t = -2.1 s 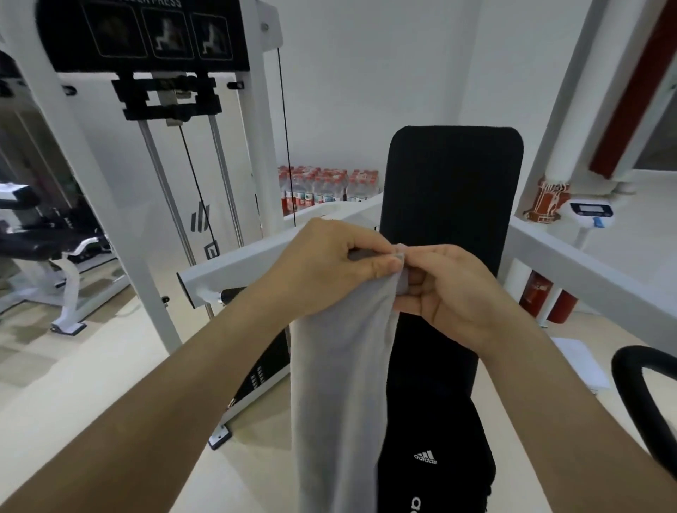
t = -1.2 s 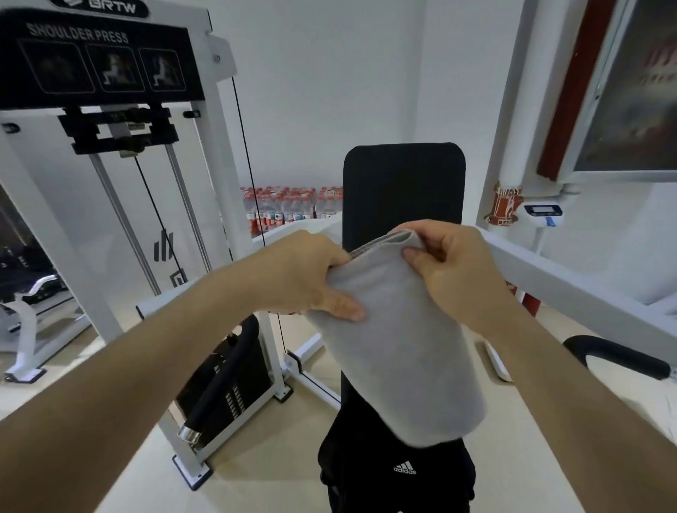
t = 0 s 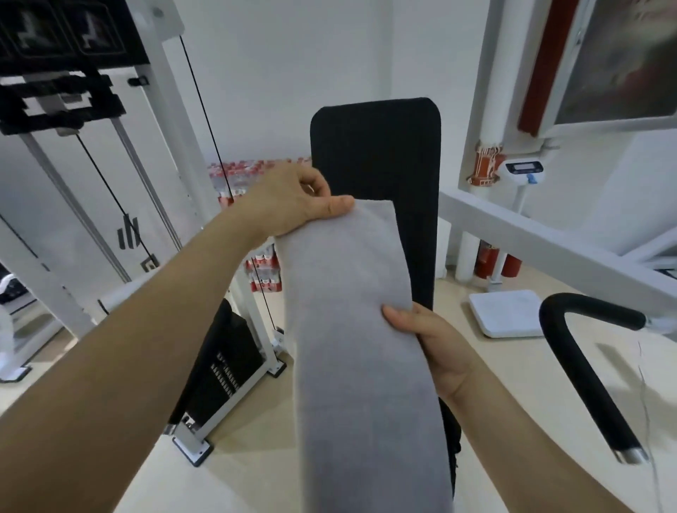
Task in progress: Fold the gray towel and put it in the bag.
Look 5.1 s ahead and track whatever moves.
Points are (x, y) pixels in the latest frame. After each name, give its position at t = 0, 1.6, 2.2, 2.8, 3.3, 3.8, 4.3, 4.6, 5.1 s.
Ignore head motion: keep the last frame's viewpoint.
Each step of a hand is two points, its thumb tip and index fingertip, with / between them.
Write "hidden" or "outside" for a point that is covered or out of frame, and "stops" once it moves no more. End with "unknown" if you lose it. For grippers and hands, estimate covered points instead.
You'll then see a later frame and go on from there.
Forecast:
gray towel: (358, 354) (419, 318) (413, 313) (410, 312) (394, 304) (393, 304) (399, 347) (438, 362) (417, 347)
black Adidas backpack: (451, 444) (451, 444) (451, 444) (451, 444) (451, 444) (451, 444) (451, 444) (384, 402) (385, 405)
left hand: (357, 190)/(333, 199) (416, 306)/(402, 286) (413, 289)/(402, 283) (411, 312)/(387, 294) (384, 287)/(377, 290) (332, 287)/(380, 300) (400, 365)/(373, 338) (371, 386)/(367, 370) (399, 449)/(394, 443)
right hand: (373, 313)/(350, 306) (412, 346)/(423, 334) (429, 303)/(412, 298) (432, 270)/(414, 285) (397, 307)/(394, 292) (418, 284)/(406, 287) (408, 355)/(394, 354) (447, 369)/(446, 347) (432, 351)/(419, 344)

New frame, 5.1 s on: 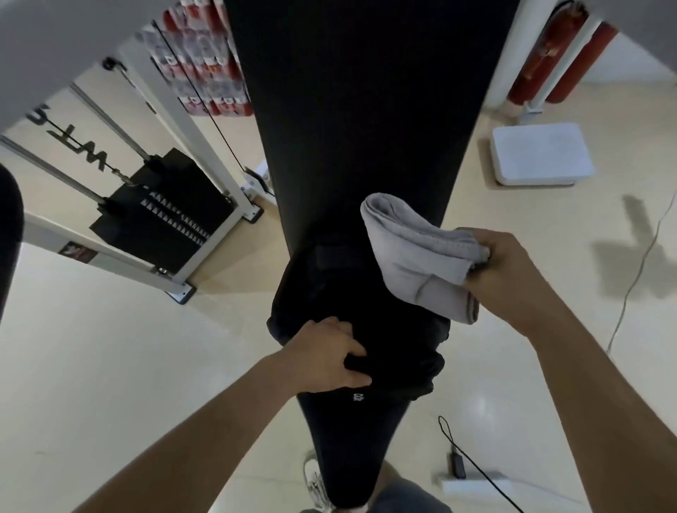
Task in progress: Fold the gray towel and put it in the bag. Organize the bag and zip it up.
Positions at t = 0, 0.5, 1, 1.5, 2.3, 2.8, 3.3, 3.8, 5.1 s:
gray towel: (421, 257) (343, 358) (375, 384) (385, 359) hidden hidden hidden hidden hidden
black Adidas backpack: (358, 323) (362, 344) (372, 351) (372, 348) (370, 369) (362, 379) (334, 330) (339, 313) (341, 318)
left hand: (370, 376)/(366, 359) (356, 427)/(388, 409) (342, 268)/(340, 241) (337, 263)/(335, 225) (363, 370)/(343, 312) (337, 375)/(336, 334) (252, 289)/(259, 284) (253, 307)/(268, 283) (244, 327)/(256, 315)
right hand: (445, 263)/(426, 255) (379, 357)/(361, 351) (397, 376)/(379, 357) (400, 382)/(397, 352) (413, 403)/(424, 310) (382, 365)/(387, 343) (433, 318)/(435, 307) (394, 279)/(385, 271) (356, 257)/(374, 237)

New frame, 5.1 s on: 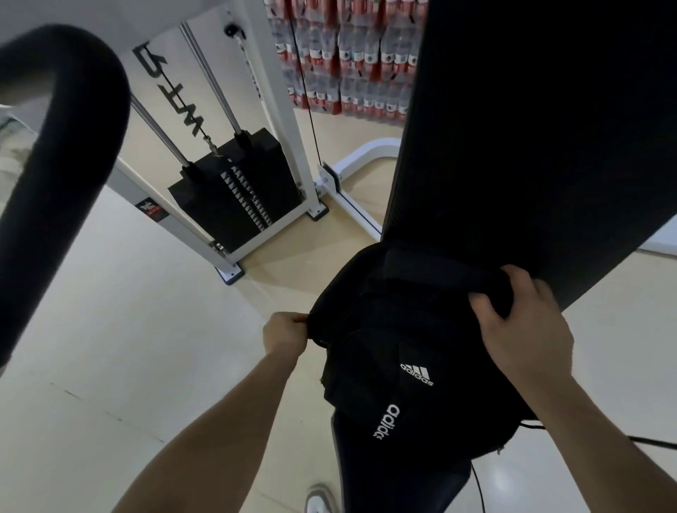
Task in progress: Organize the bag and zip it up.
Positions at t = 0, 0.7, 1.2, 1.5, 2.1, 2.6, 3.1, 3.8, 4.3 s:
black Adidas backpack: (418, 354) (466, 398) (458, 397) (415, 392) (418, 388) (395, 382) (407, 410) (516, 498) (445, 378)
left hand: (301, 333)/(317, 322) (344, 323)/(345, 312) (338, 351)/(357, 344) (304, 350)/(320, 346) (440, 329)/(443, 324) (362, 338)/(369, 332) (378, 393)/(383, 376) (588, 310)/(636, 302) (423, 382)/(392, 308)
right hand: (476, 290)/(500, 268) (339, 347)/(346, 310) (350, 322)/(364, 348) (483, 311)/(486, 342) (521, 356)/(533, 394) (503, 411)/(503, 415) (434, 377)/(427, 351) outside (527, 389)/(548, 382)

